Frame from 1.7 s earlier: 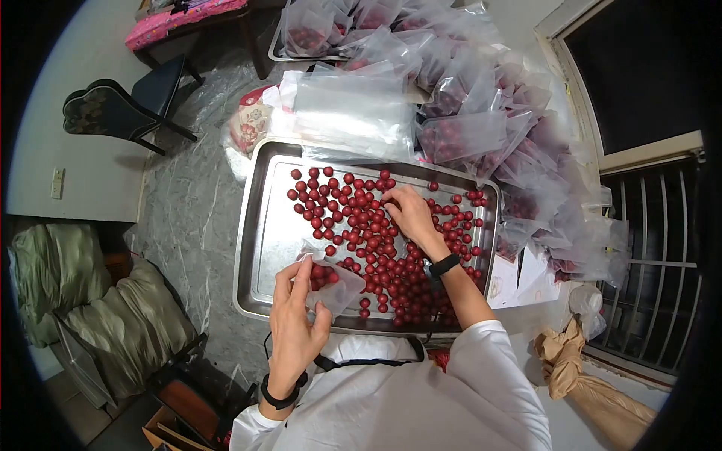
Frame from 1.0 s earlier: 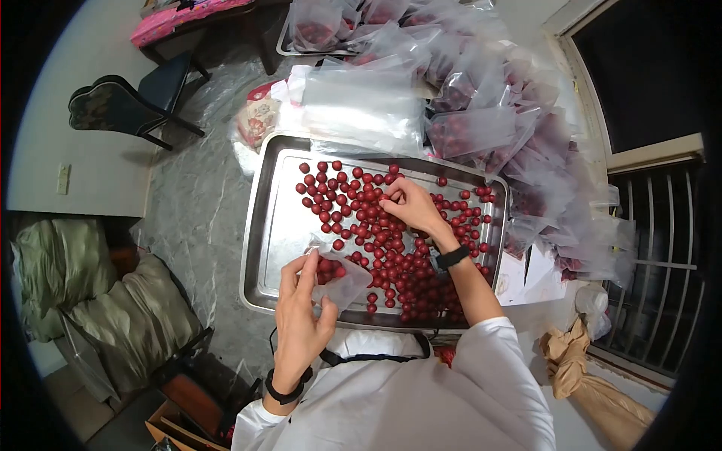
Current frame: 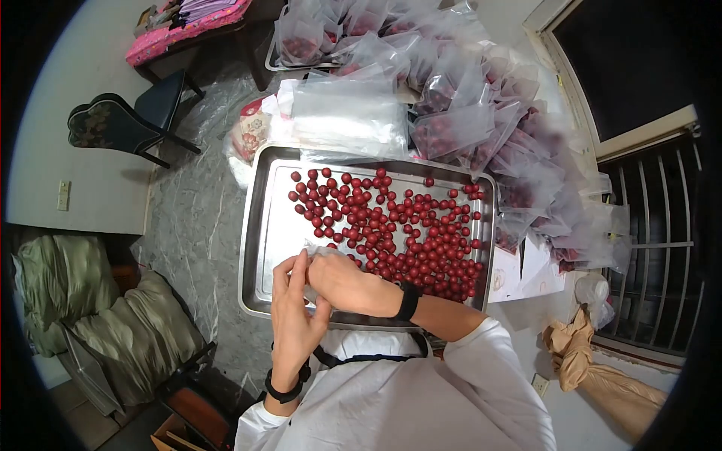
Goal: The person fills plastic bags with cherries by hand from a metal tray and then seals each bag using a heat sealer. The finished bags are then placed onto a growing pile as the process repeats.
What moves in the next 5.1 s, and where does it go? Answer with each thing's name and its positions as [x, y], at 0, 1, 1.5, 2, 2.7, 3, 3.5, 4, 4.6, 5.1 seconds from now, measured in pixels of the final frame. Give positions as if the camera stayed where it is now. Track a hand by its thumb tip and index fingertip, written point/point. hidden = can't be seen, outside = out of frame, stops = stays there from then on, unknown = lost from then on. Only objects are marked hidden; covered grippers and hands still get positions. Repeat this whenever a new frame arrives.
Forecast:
clear plastic bag of cherries: [318, 257] [327, 274] [327, 273] [327, 272] [326, 273] [324, 274] [315, 286] [306, 279] [286, 273] [283, 266]
left hand: [319, 297]/[306, 249] [312, 297]/[305, 247] [311, 296]/[305, 246] [311, 296]/[305, 245] [315, 297]/[304, 247] [314, 297]/[303, 248] [321, 298]/[307, 248] [294, 300]/[283, 252] [248, 277]/[240, 249] [285, 282]/[250, 271]
right hand: [324, 288]/[322, 279] [376, 219]/[381, 206] [384, 198]/[384, 190] [386, 211]/[385, 203] [377, 228]/[381, 216] [379, 236]/[373, 226] [323, 288]/[311, 275] [316, 239]/[305, 234] [288, 243]/[282, 241] [285, 243]/[281, 240]

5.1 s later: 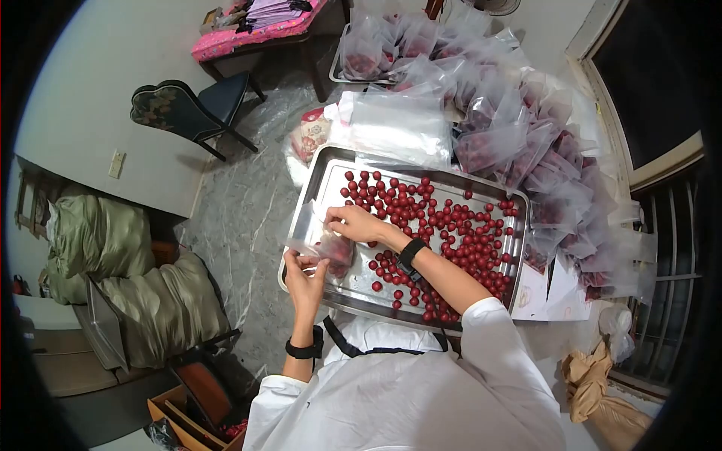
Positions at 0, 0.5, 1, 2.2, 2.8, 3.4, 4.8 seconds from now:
clear plastic bag of cherries: [327, 247] [329, 250] [340, 252] [342, 256] [335, 253] [343, 259] [351, 257]
left hand: [326, 261]/[296, 247] [323, 271]/[295, 256] [342, 270]/[329, 250] [350, 282]/[341, 277] [353, 284]/[347, 276] [354, 285]/[346, 279] [359, 287]/[351, 280]
right hand: [332, 226]/[329, 224] [344, 224]/[343, 225] [354, 232]/[351, 229] [399, 187]/[409, 182] [353, 269]/[346, 256] [355, 243]/[349, 236] [399, 200]/[405, 187]

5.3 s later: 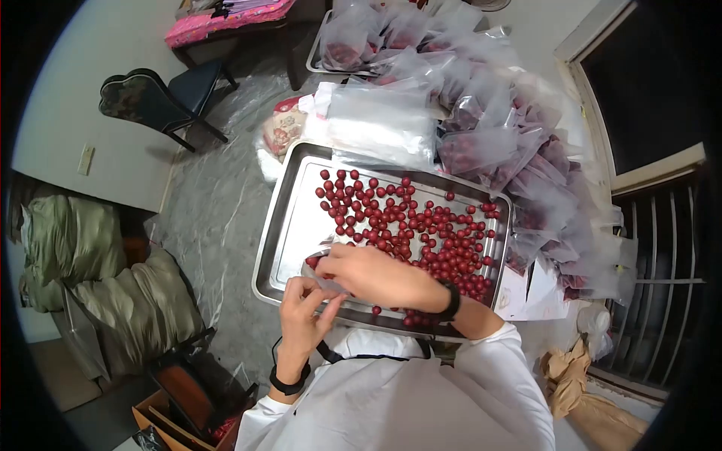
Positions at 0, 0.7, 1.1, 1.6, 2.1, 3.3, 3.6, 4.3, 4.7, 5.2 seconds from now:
clear plastic bag of cherries: [319, 271] [326, 274] [333, 272] [332, 272] [333, 272] [320, 264] [309, 251] [311, 248] [313, 238] [305, 268]
left hand: [340, 300]/[333, 294] [338, 300]/[331, 294] [341, 302]/[334, 295] [342, 303]/[333, 296] [343, 302]/[335, 295] [314, 281]/[310, 277] [277, 255]/[277, 254] [296, 239]/[287, 222] [293, 226]/[298, 225] [288, 272]/[287, 270]
right hand: [340, 284]/[327, 272] [334, 263]/[330, 258] [381, 193]/[380, 184] [381, 195]/[386, 185] [374, 213]/[375, 199] [335, 241]/[324, 233] [321, 219]/[319, 221] [325, 218]/[322, 219] [342, 206]/[337, 207] [369, 206]/[364, 201]

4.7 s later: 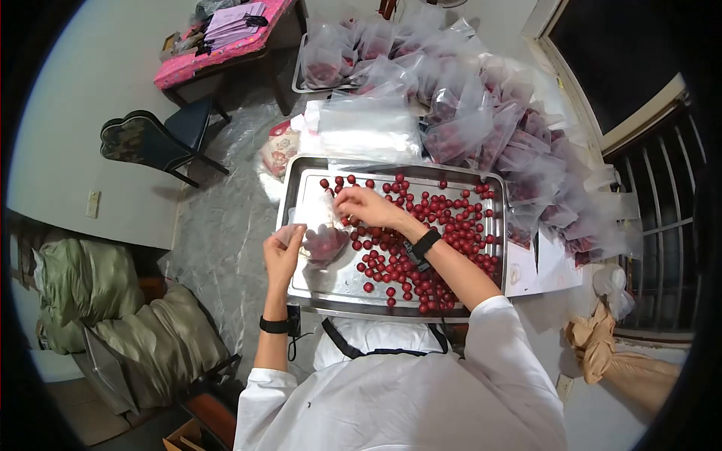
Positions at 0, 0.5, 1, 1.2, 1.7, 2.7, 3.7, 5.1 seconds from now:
clear plastic bag of cherries: [320, 237] [318, 267] [330, 274] [333, 274] [324, 281] [317, 280] [330, 281] [566, 248]
left hand: [301, 228]/[305, 227] [301, 271]/[300, 270] [316, 284]/[314, 274] [321, 284]/[317, 273] [334, 290]/[309, 260] [325, 300]/[311, 296] [312, 275]/[299, 283] [533, 266]/[532, 258]
right hand: [342, 204]/[338, 206] [368, 202]/[362, 199] [337, 218]/[334, 210] [337, 216]/[333, 209] [336, 260]/[325, 251] [335, 286]/[331, 277] [344, 294]/[336, 263] [579, 250]/[575, 250]

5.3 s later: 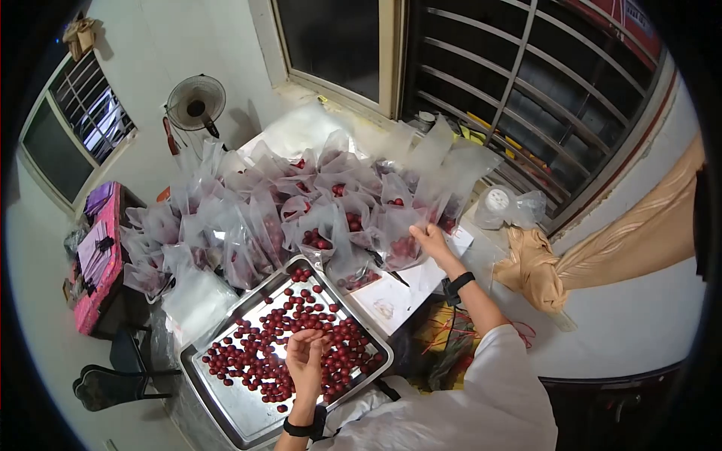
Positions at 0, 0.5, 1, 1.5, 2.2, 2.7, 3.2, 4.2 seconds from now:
frosted plastic bag of cherries: [243, 258] [243, 258] [243, 258] [243, 258] [243, 258] [243, 258] [243, 258] [232, 248]
left hand: [317, 339]/[314, 332] [319, 342]/[317, 333] [311, 361]/[309, 354] [288, 378]/[285, 369] [211, 345]/[197, 331] [209, 345]/[198, 333] [207, 336]/[196, 329] [220, 330]/[205, 320]
right hand: [408, 229]/[412, 232] [402, 244]/[427, 228] [400, 242]/[428, 230] [273, 316]/[265, 311] [234, 294]/[239, 286] [231, 285]/[231, 290] [229, 285]/[234, 288] [221, 271]/[228, 267]

